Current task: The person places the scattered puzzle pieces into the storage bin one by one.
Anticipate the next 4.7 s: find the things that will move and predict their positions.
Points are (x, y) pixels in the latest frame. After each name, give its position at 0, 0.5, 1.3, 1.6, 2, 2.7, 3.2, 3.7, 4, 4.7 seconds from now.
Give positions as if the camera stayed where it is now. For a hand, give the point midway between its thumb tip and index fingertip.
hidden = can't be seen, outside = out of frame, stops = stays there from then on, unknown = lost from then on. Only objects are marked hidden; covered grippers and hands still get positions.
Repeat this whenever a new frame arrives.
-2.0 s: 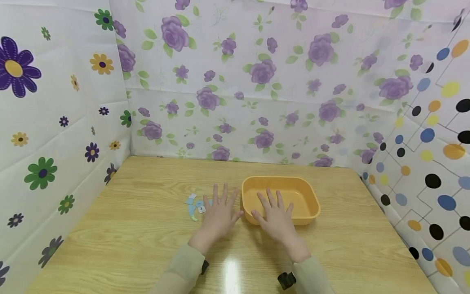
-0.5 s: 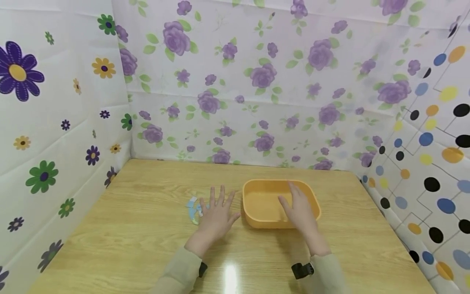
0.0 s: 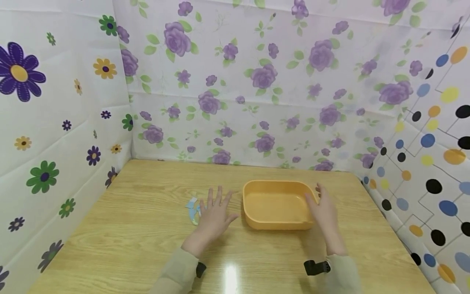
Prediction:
left hand: (233, 200) (223, 196) (200, 190) (193, 190) (187, 193) (189, 205) (191, 211) (192, 215) (192, 214) (191, 211)
right hand: (307, 187) (320, 194) (316, 207) (313, 209) stops

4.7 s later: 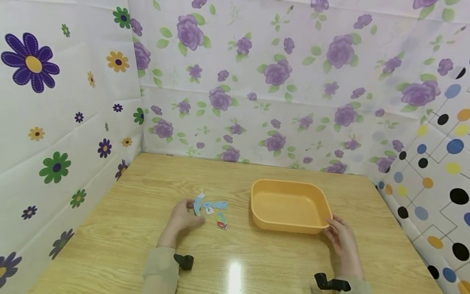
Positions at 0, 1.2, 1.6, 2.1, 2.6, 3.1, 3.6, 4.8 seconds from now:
curved blue and green puzzle piece: (197, 209) (197, 205) (198, 205) (203, 205) (215, 197) (246, 194) (279, 192) (309, 204)
left hand: (198, 208) (196, 203) (195, 200) (199, 199) (212, 192) (242, 188) (274, 187) (301, 200)

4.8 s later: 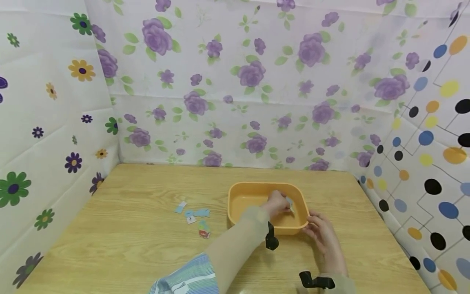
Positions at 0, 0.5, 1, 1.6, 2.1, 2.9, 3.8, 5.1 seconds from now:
left hand: (284, 201) (284, 201) (283, 199) (251, 183) (206, 180) (180, 198) (179, 207) (176, 204)

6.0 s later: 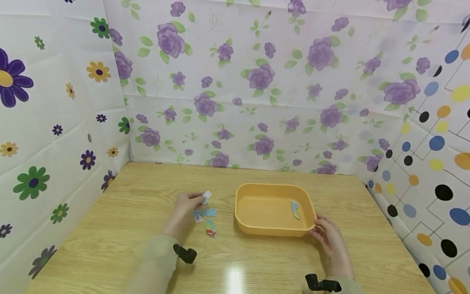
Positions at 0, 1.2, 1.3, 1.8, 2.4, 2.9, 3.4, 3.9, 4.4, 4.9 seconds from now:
small blue and white puzzle piece: (206, 197) (272, 192) (275, 193) (284, 197) (286, 204) (284, 208) stops
left hand: (202, 195) (267, 189) (271, 190) (281, 195) (282, 203) (281, 204) (278, 201) (270, 199) (238, 193) (205, 199)

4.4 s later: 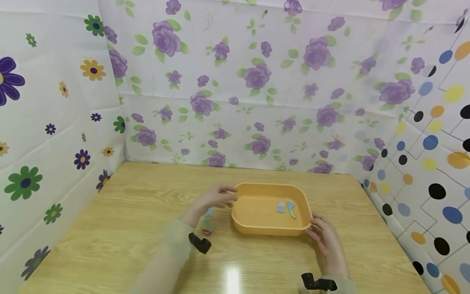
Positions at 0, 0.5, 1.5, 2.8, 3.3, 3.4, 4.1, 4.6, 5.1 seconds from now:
blue and white puzzle piece with dark mark: (194, 216) (194, 216) (193, 215) (193, 209) (192, 206) (192, 206) (196, 205) (211, 196) (243, 190)
left hand: (234, 193) (201, 198) (190, 212) (193, 209) (191, 204) (191, 204) (192, 198) (209, 191) (239, 185)

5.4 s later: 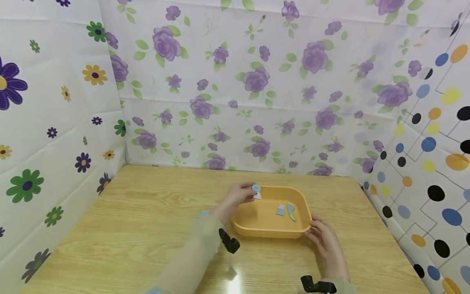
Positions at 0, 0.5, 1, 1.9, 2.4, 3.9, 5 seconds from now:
blue and white puzzle piece with dark mark: (256, 192) (271, 195) (271, 205) (272, 209) stops
left hand: (253, 186) (267, 191) (269, 199) (265, 204) (268, 202) (210, 196) (203, 212)

